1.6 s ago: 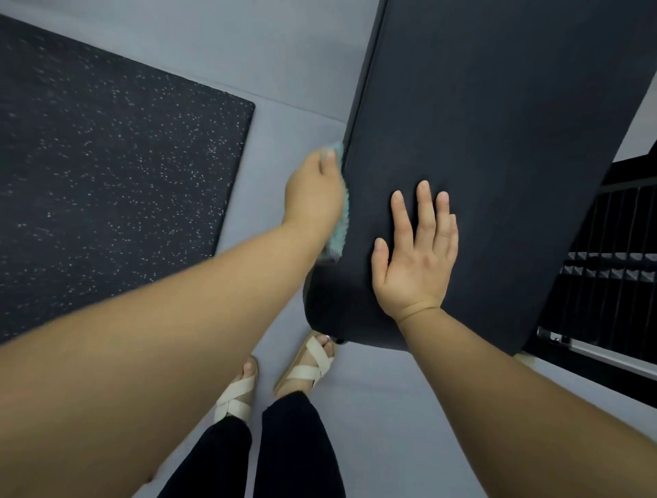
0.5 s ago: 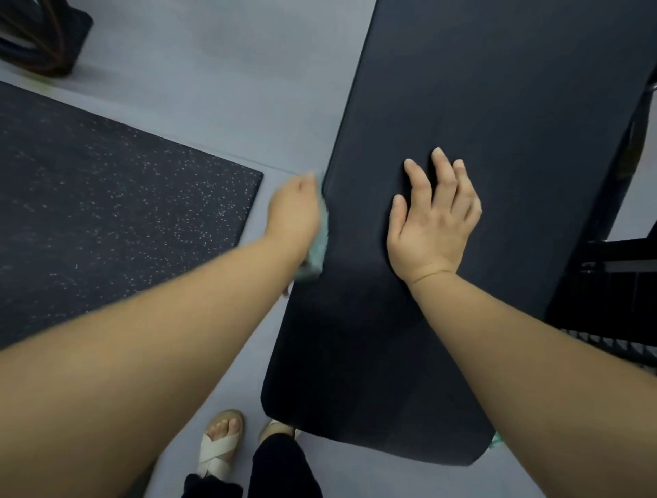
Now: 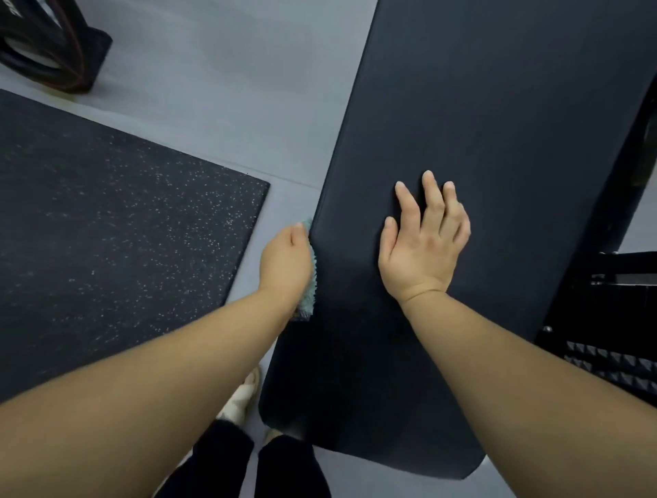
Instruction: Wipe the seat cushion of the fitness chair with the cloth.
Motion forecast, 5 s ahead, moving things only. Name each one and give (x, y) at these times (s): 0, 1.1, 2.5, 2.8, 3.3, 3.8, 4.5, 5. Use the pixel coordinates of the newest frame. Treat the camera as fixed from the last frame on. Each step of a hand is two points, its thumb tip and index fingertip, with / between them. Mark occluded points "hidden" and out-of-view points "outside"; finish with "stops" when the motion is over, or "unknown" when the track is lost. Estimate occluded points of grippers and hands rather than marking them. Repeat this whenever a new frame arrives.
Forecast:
teal cleaning cloth: (308, 275) (335, 186) outside (375, 21) outside outside outside outside
left hand: (294, 223)/(309, 246) (326, 129)/(334, 157) outside outside outside outside outside outside
right hand: (394, 216)/(406, 184) (447, 63)/(464, 38) (443, 69)/(463, 34) (463, 47)/(474, 31) (507, 34)/outside (510, 34)/outside (537, 23)/outside (599, 75)/(633, 47)

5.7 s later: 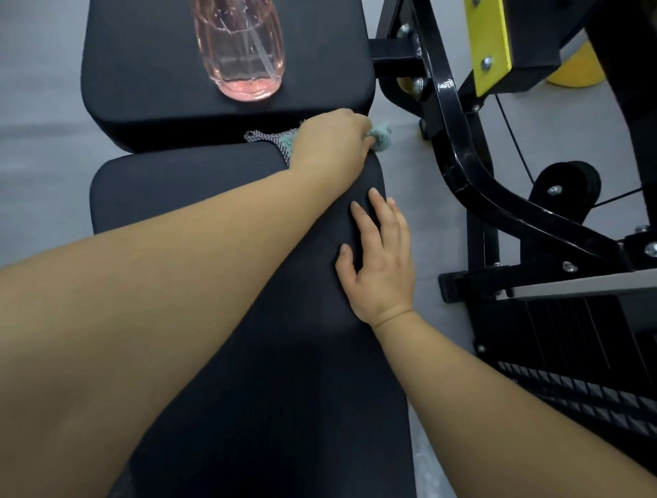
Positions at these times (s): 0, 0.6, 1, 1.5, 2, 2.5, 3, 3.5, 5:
teal cleaning cloth: (323, 143) (363, 237) (380, 278) (388, 290) (381, 238) (385, 239) (394, 375) (399, 446) outside
left hand: (368, 127)/(359, 126) (339, 193)/(368, 183) (340, 251)/(321, 180) (340, 249)/(323, 183) (339, 248)/(324, 183) (350, 317)/(346, 254) (340, 370)/(343, 309) (339, 372)/(343, 315) (328, 465)/(326, 413)
right hand: (349, 237)/(357, 202) (362, 194)/(398, 177) (390, 236)/(380, 236) (395, 227)/(379, 243) (392, 174)/(377, 199) (394, 173)/(386, 194) (408, 310)/(396, 317) (412, 387)/(399, 390) outside

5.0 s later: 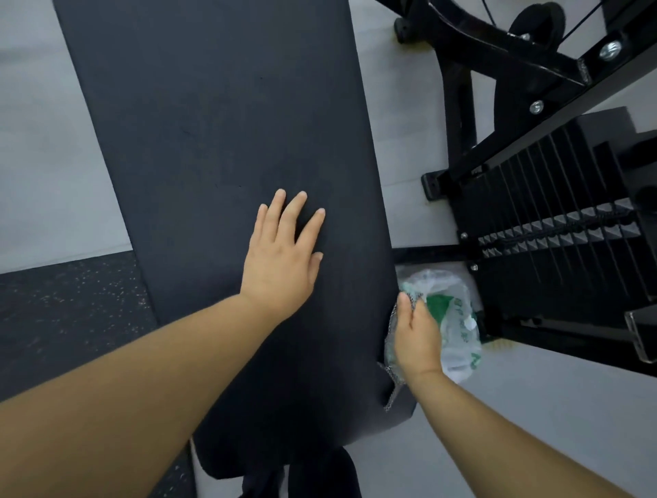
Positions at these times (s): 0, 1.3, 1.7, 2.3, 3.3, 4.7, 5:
teal cleaning cloth: (396, 344) (401, 395) (401, 359) (402, 410) (264, 450) (267, 433) (377, 373)
left hand: (315, 248)/(311, 214) (321, 389)/(325, 340) (321, 386)/(326, 339) (292, 415)/(306, 372) (232, 432)/(247, 387) (203, 423)/(225, 376) (209, 422)/(222, 376)
right hand: (403, 293)/(397, 310) (402, 371)/(410, 376) (404, 329)/(404, 336) (424, 389)/(411, 382) (297, 450)/(292, 436) (227, 441)/(246, 400) (362, 366)/(394, 345)

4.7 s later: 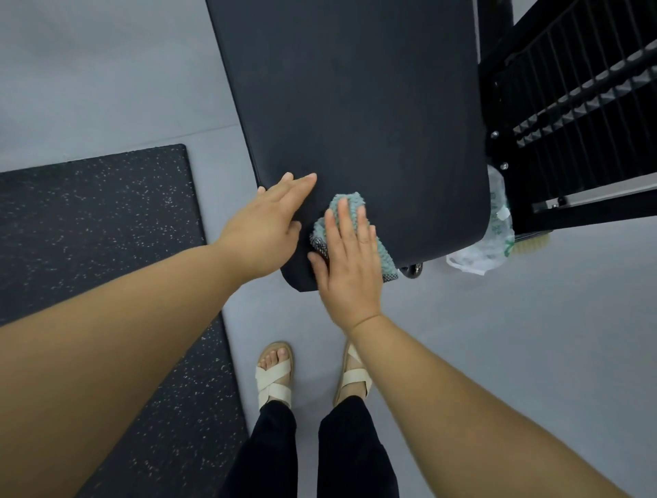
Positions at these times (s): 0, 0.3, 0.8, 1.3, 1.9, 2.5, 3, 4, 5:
teal cleaning cloth: (351, 236) (453, 189) (431, 163) (315, 153) (280, 105) (282, 68) outside outside outside
left hand: (292, 214)/(312, 167) (298, 213)/(307, 171) (272, 161)/(249, 118) (264, 141)/(259, 127) (249, 143)/(271, 125) (216, 22)/(225, 16) outside outside outside
right hand: (312, 243)/(326, 207) (440, 179)/(472, 158) (414, 166)/(413, 125) (306, 174)/(282, 145) (255, 128)/(238, 98) (233, 71)/(228, 43) outside outside outside

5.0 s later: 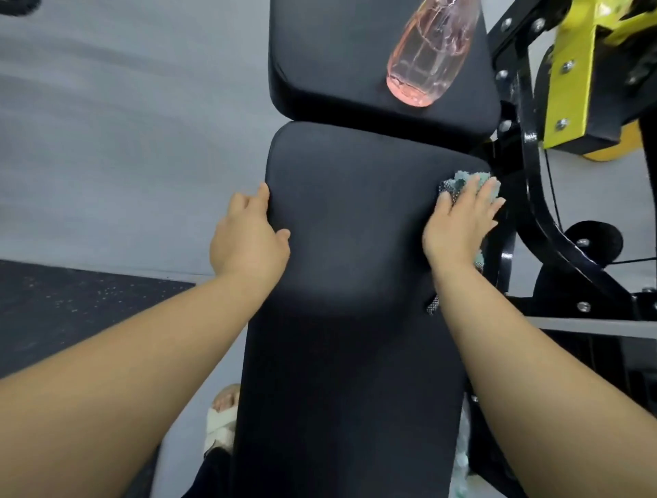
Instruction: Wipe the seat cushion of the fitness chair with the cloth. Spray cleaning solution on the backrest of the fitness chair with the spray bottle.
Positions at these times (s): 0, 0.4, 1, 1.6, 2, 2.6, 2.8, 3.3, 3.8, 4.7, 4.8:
teal cleaning cloth: (467, 214) (324, 156) (345, 197) (444, 313) (377, 269) (336, 263) (282, 248) (294, 213) (382, 156) (395, 134) (395, 134)
pink spray bottle: (433, 49) (433, 49) (433, 49) (433, 49) (433, 49) (433, 49) (433, 49) (433, 49) (433, 49) (433, 49) (437, 64)
left hand: (280, 223)/(262, 184) (280, 223)/(259, 179) (279, 222)/(257, 175) (308, 288)/(288, 234) (264, 327)/(249, 291) (244, 339)/(253, 320) (240, 289)/(256, 282) (220, 184)/(240, 165) (312, 113)/(319, 115) outside/(310, 10) outside
right hand: (451, 193)/(483, 173) (298, 167)/(299, 132) (304, 197)/(320, 158) (418, 300)/(452, 280) (342, 249)/(367, 215) (312, 249)/(326, 209) (256, 249)/(264, 209) (287, 213)/(315, 182) (358, 158)/(378, 138) (412, 16)/(484, 33) outside/(486, 10)

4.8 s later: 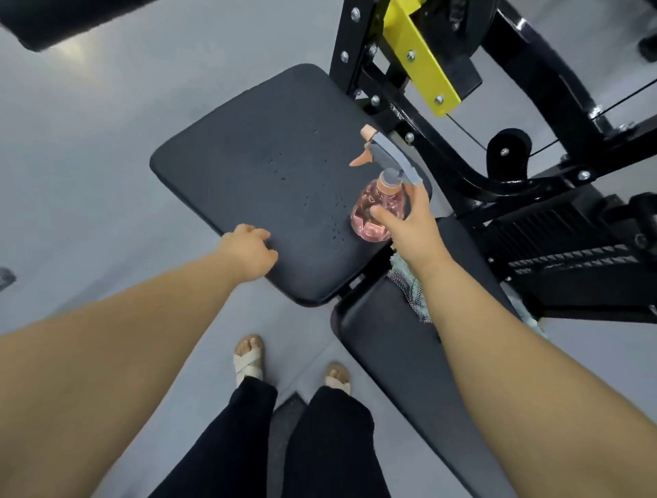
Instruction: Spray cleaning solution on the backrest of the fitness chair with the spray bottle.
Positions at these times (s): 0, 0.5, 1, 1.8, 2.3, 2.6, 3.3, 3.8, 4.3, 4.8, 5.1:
pink spray bottle: (381, 202) (372, 214) (375, 242) (410, 282) (365, 268) (310, 267) (329, 166) (398, 200) (367, 310) (334, 325) (365, 216)
left hand: (271, 245)/(266, 227) (287, 257)/(261, 224) (286, 254)/(260, 220) (270, 249)/(261, 212) (266, 249)/(264, 213) (227, 221)/(232, 209) (241, 188)/(234, 180) (263, 191)/(249, 170) (262, 215)/(262, 194) (258, 226)/(263, 209) (334, 244)/(347, 199)
right hand: (371, 210)/(400, 174) (350, 196)/(375, 160) (355, 162)/(356, 155) (390, 209)/(387, 217) (329, 194)/(325, 193) (257, 199)/(256, 203) (292, 98)/(292, 103) (372, 137)/(370, 142) (342, 233)/(345, 230) (323, 249)/(325, 249) (372, 133)/(377, 129)

